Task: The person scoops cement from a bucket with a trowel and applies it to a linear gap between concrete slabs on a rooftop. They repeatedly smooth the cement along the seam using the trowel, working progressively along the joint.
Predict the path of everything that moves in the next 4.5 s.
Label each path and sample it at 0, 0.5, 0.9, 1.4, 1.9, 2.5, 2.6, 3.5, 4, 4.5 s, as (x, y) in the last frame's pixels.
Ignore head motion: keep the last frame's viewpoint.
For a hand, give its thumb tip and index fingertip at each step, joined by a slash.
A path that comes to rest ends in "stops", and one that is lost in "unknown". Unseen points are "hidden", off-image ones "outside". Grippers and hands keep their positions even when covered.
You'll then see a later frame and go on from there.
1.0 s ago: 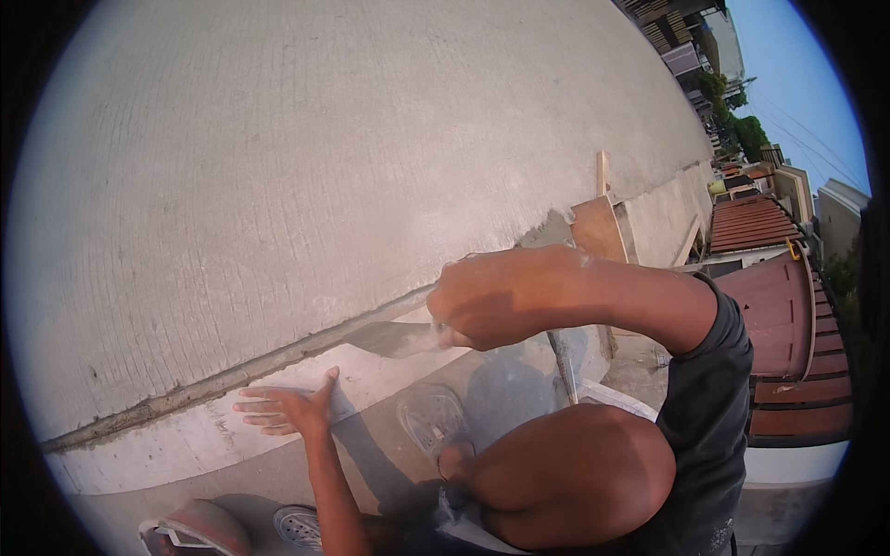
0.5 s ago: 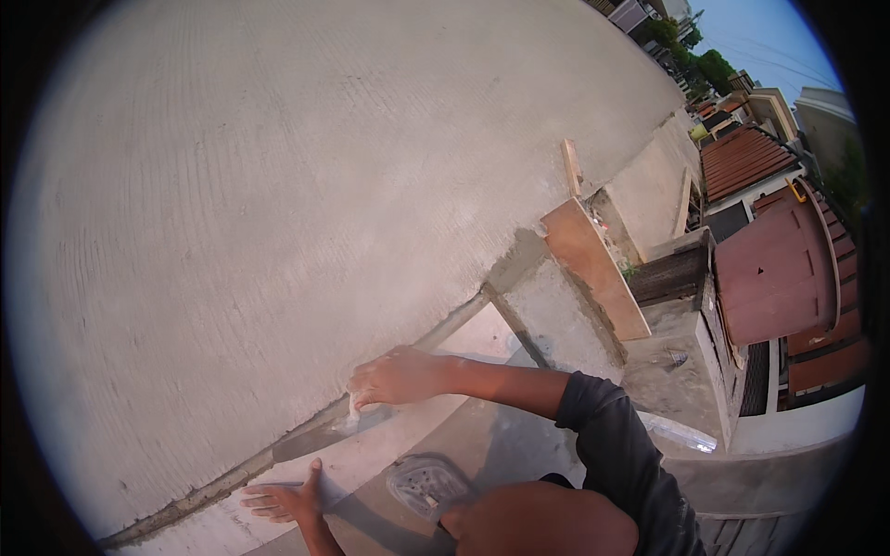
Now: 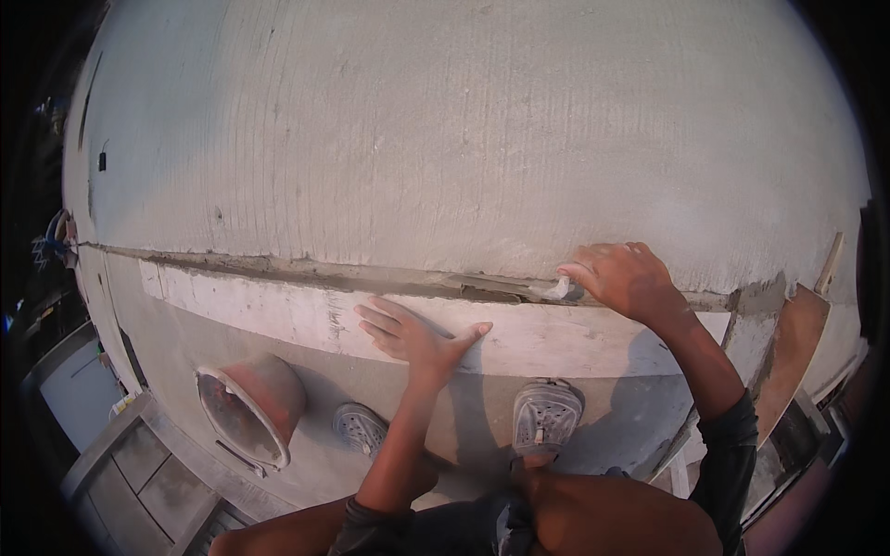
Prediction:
pointed metal trowel: (540, 291) (540, 300) (536, 301) (523, 301) (493, 297) (444, 289) (428, 295) (350, 268) (323, 303) (309, 272)
right hand: (566, 272)/(585, 266) (565, 281)/(587, 288) (572, 290)/(590, 277) (559, 287)/(578, 274) (526, 286)/(551, 278) (465, 274)/(499, 273) (446, 273)/(479, 275) (378, 252)/(390, 254) (366, 287)/(374, 278) (325, 258)/(352, 255)

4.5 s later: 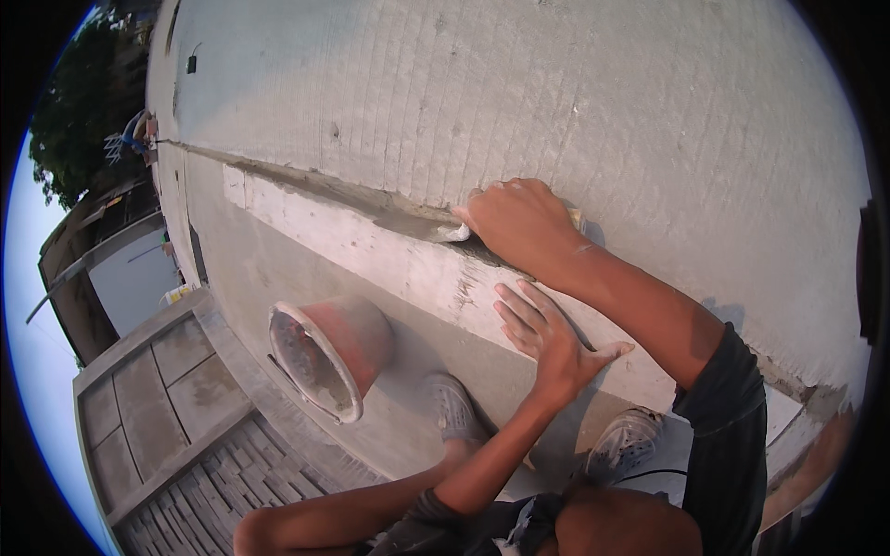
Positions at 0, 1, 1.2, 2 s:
pointed metal trowel: (437, 231) (439, 237) (529, 267) (639, 320)
right hand: (462, 220)/(491, 223) (496, 234)/(505, 235) (566, 257)/(593, 259) (683, 319)/(706, 315)

